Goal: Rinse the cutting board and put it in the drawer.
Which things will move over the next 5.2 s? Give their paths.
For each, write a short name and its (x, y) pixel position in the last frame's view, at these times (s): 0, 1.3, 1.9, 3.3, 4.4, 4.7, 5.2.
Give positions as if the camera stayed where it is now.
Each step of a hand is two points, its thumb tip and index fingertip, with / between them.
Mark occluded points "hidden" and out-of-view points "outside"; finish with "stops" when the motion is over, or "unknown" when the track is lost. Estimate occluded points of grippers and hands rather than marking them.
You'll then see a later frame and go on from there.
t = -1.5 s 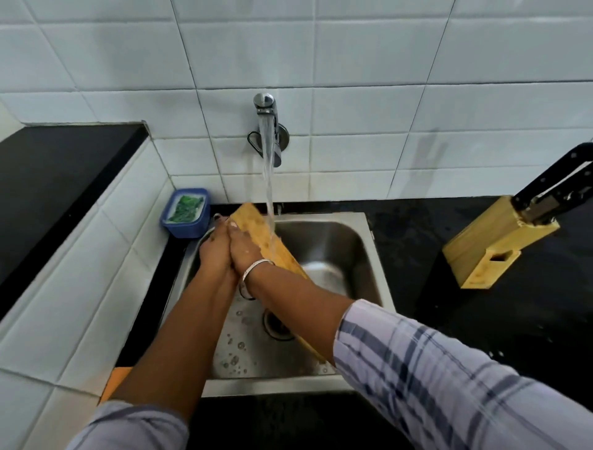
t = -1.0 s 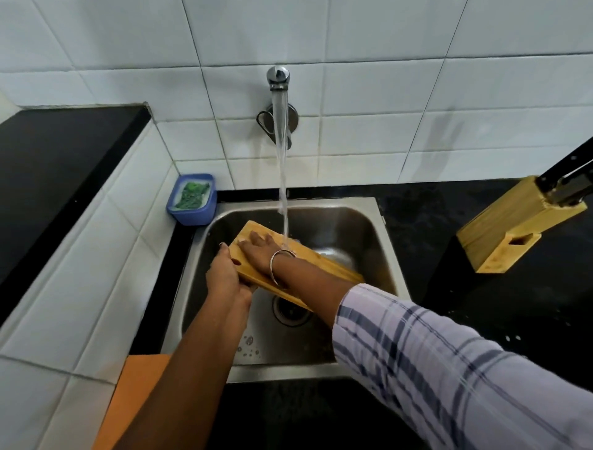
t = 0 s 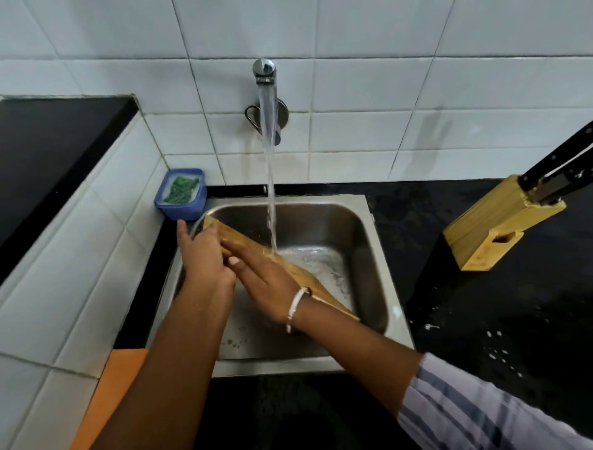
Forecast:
wooden cutting board: (283, 269) (296, 272) (291, 283) (246, 241) (286, 254) (281, 237) (279, 249)
left hand: (215, 229)/(183, 220) (281, 196)/(281, 211) (241, 211)/(266, 232) (217, 236)/(232, 236) (271, 181)/(284, 190) (214, 217)/(237, 228) unknown
right hand: (231, 255)/(222, 236) (269, 209)/(267, 209) (241, 262)/(233, 230) (258, 251)/(264, 239) (272, 242)/(272, 223) (237, 217)/(241, 212) unknown

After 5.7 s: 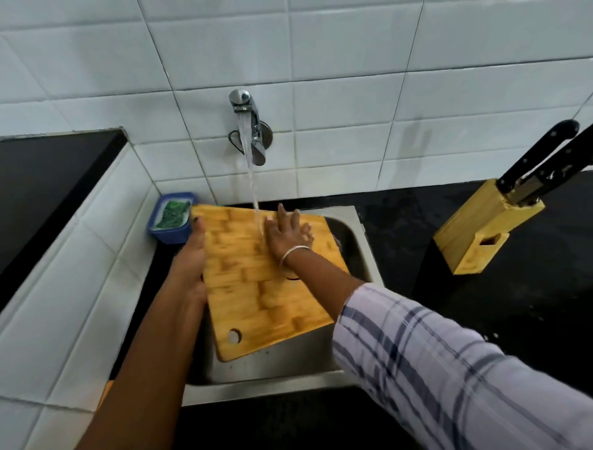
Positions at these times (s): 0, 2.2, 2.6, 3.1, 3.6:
wooden cutting board: (269, 278) (259, 288) (251, 285) (256, 281) (256, 279)
chrome tap handle: (237, 141) (237, 141) (238, 142) (255, 139) (257, 139)
left hand: (205, 213)/(244, 226) (187, 267)/(214, 264) (199, 246)/(223, 249) (201, 238)/(232, 242) (208, 235)/(234, 238)
right hand: (265, 218)/(278, 204) (269, 183)/(271, 169) (252, 140)/(258, 143) (252, 135)/(251, 138) (261, 133)/(259, 137)

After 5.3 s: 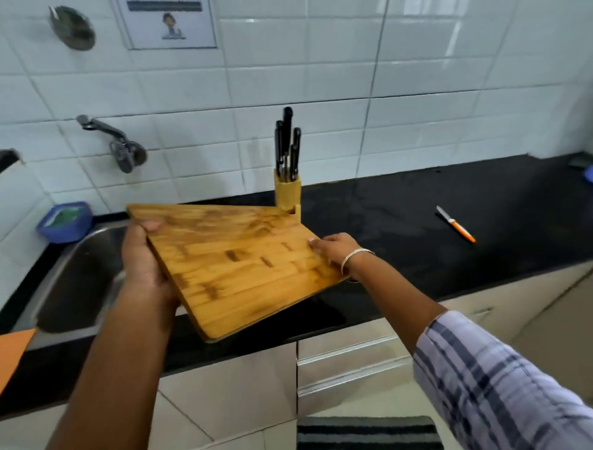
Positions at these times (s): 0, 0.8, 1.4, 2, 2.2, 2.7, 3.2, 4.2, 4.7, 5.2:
wooden cutting board: (241, 260) (396, 258) (396, 244) stops
small orange-handled knife: (456, 225) (456, 225) (456, 225) (456, 225) (456, 225) (456, 225) (456, 225) (457, 220) (447, 229) (448, 372)
beige drawer with perforated cutlery tray: (357, 334) (357, 334) (357, 334) (357, 334) (357, 334) (380, 313) (420, 359) (468, 368) stops
left hand: (161, 219)/(182, 213) (352, 248)/(353, 244) (366, 240)/(332, 245) (406, 317)/(382, 324) (404, 304)/(397, 312) (409, 303)/(405, 304) (468, 359)/(438, 332) (439, 356)/(416, 348) (429, 355)/(412, 351) (411, 367)/(393, 380)
right hand: (307, 235)/(322, 240) (447, 246)/(458, 248) (436, 233)/(447, 232) (465, 293)/(460, 299) (465, 285)/(453, 290) (469, 289)/(457, 289) (522, 354)/(526, 339) (472, 228)/(467, 223) (468, 253)/(464, 241) (466, 365)/(454, 361)

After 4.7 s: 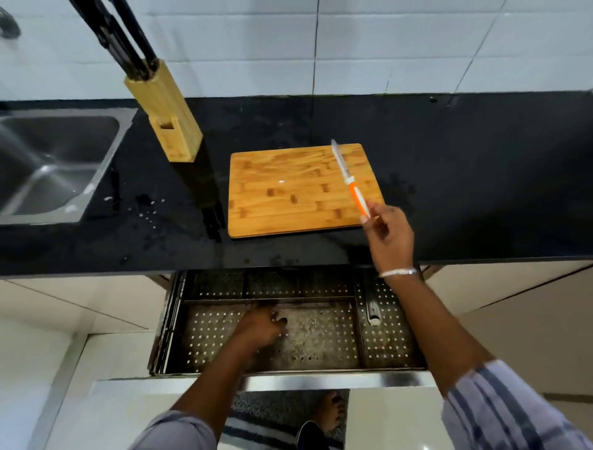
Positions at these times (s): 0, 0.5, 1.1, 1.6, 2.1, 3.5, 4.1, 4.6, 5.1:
wooden cutting board: (303, 190) (303, 190) (303, 190) (303, 190) (303, 190) (303, 190) (303, 190) (303, 191) (311, 167)
small orange-handled knife: (351, 183) (293, 344) (289, 333) hidden hidden hidden hidden hidden hidden
beige drawer with perforated cutlery tray: (296, 351) (296, 351) (301, 333) (299, 278) stops
beige drawer with wire rack: (299, 321) (299, 321) (299, 321) (299, 321) (299, 321) (297, 367) (301, 382) stops
left hand: (286, 321)/(279, 311) (241, 330)/(228, 336) (287, 359)/(281, 278) (266, 274)/(278, 234) (248, 333)/(217, 330) (265, 387)/(277, 395) (273, 244)/(245, 228) (237, 184)/(232, 199) (198, 183)/(207, 182)
right hand: (364, 220)/(367, 204) (318, 342)/(313, 334) (341, 368)/(342, 287) (331, 265)/(366, 227) (334, 317)/(361, 301) (331, 393)/(322, 402) (326, 275)/(325, 281) (351, 181)/(371, 187) (420, 163)/(402, 164)

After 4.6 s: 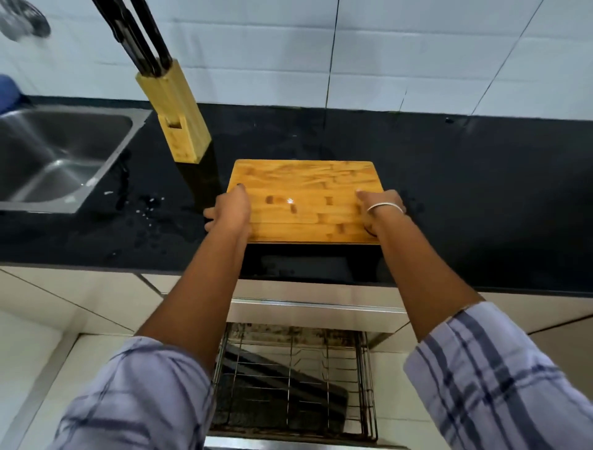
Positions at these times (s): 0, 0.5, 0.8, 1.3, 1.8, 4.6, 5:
wooden cutting board: (306, 200) (313, 172) (294, 245) (295, 355) (309, 374) hidden hidden
beige drawer with wire rack: (295, 404) (295, 404) (295, 404) (295, 404) (295, 404) (292, 330) (279, 342)
left hand: (236, 187)/(231, 203) (190, 178)/(203, 179) (111, 259)/(146, 230) (178, 344)/(203, 335) (255, 368)/(258, 365) (251, 360)/(245, 335) (233, 300)/(243, 293)
right hand: (357, 192)/(378, 201) (429, 174)/(411, 176) (454, 260)/(420, 231) (398, 362)/(369, 348) (363, 381)/(360, 380) (358, 326)/(337, 328) (299, 317)/(290, 309)

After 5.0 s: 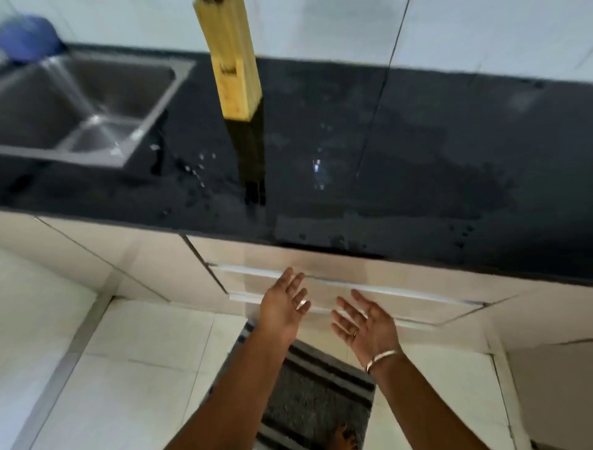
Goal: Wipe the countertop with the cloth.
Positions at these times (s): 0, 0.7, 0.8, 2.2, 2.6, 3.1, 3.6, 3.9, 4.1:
wooden knife block with knives: (230, 58) (230, 58) (230, 58) (260, 38) (433, 43) (591, 39) (553, 34) (550, 30) (543, 37)
left hand: (287, 278)/(295, 271) (281, 255)/(267, 235) (283, 237)/(266, 241) (281, 56)/(259, 36) (455, 57)/(429, 31) outside/(566, 30) (551, 50)/(531, 20) (547, 46)/(525, 18) (528, 64)/(503, 36)
right hand: (358, 301)/(346, 292) (316, 260)/(324, 233) (318, 239)/(323, 235) (247, 83)/(277, 74) (417, 83)/(443, 64) unknown

